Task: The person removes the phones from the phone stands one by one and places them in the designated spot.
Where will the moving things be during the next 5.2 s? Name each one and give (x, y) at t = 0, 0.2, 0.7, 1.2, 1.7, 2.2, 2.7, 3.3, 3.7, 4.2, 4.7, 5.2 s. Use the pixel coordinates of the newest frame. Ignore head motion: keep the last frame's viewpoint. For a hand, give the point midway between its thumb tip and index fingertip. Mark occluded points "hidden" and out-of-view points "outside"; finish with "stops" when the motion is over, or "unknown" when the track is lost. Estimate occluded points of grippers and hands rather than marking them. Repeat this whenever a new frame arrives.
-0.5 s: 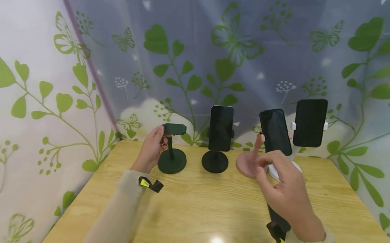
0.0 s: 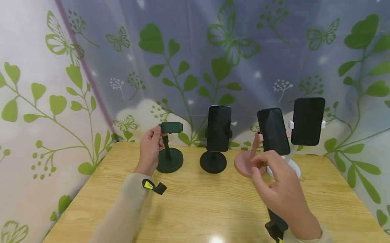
black phone stand: (214, 155) (214, 155) (214, 155) (214, 155) (214, 155) (214, 155) (214, 155) (214, 155) (214, 155) (216, 157) (216, 160) (216, 163)
left hand: (164, 127) (163, 126) (160, 128) (194, 149) (206, 167) (207, 167) (209, 162) (198, 130) (204, 131) (211, 133) (209, 136) (207, 137)
right hand: (250, 164) (250, 164) (250, 164) (249, 165) (252, 164) (252, 162) (253, 162) (259, 162) (263, 161) (268, 160) stops

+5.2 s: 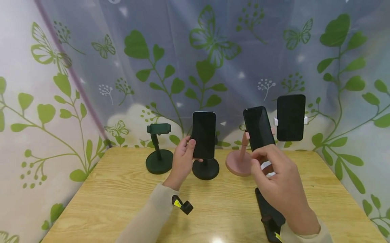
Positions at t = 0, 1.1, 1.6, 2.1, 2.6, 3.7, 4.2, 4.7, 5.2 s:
black phone stand: (205, 163) (190, 185) (183, 198) (198, 204) (207, 212) (202, 213) (201, 212) (200, 212) (200, 209)
black-screen phone with silver-blue edge: (204, 135) (190, 151) (186, 159) (205, 166) (211, 175) (209, 179) (210, 179) (208, 178) (209, 175)
left hand: (196, 137) (182, 152) (178, 162) (195, 168) (201, 178) (196, 185) (197, 187) (196, 185) (197, 182)
right hand: (249, 159) (250, 158) (242, 160) (229, 172) (231, 175) (225, 180) (228, 181) (227, 182) (225, 180)

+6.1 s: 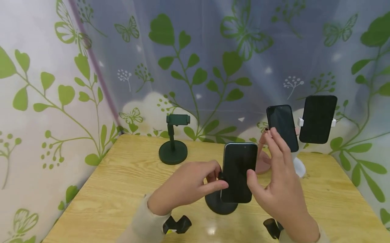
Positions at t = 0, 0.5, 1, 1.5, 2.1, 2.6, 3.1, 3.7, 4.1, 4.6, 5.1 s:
black-screen phone with silver-blue edge: (238, 173) (235, 176) (237, 177) (238, 177) (240, 178) (240, 180) (241, 182) (239, 189) stops
right hand: (255, 149) (219, 149) (225, 154) (226, 155) (227, 156) (228, 158) (231, 159) (229, 166) (228, 164) stops

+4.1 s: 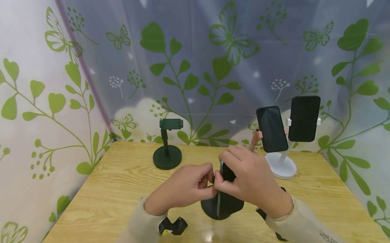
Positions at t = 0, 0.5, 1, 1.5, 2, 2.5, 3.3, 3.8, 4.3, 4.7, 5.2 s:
black phone stand: (213, 204) (213, 204) (213, 204) (214, 204) (215, 202) (221, 193) stops
black-screen phone with silver-blue edge: (232, 188) (230, 190) (231, 189) (232, 190) (228, 194) (237, 210) (275, 213) (261, 209) (254, 211) stops
right hand: (221, 165) (220, 164) (220, 162) (222, 163) (224, 166) (237, 184) (276, 187) (253, 182) (236, 178) (235, 183) (236, 187)

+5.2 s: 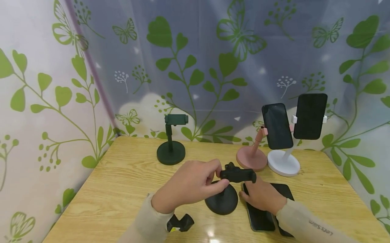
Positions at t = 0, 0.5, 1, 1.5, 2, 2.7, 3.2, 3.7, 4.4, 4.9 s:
right hand: (239, 183) (241, 187) (242, 187) (243, 188) (253, 163) (274, 183) (274, 183) (268, 183) (273, 183) (273, 182)

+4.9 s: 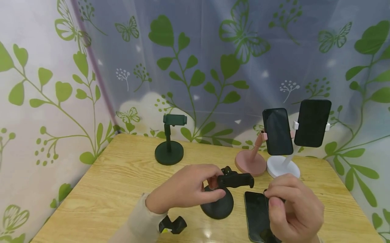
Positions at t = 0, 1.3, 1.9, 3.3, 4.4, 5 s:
black phone stand: (222, 190) (213, 149) (211, 147) stops
left hand: (222, 184) (208, 126) (207, 130) (201, 157) (202, 166) (200, 167)
right hand: (267, 190) (288, 186) (284, 184) (259, 160) (263, 153) (274, 135)

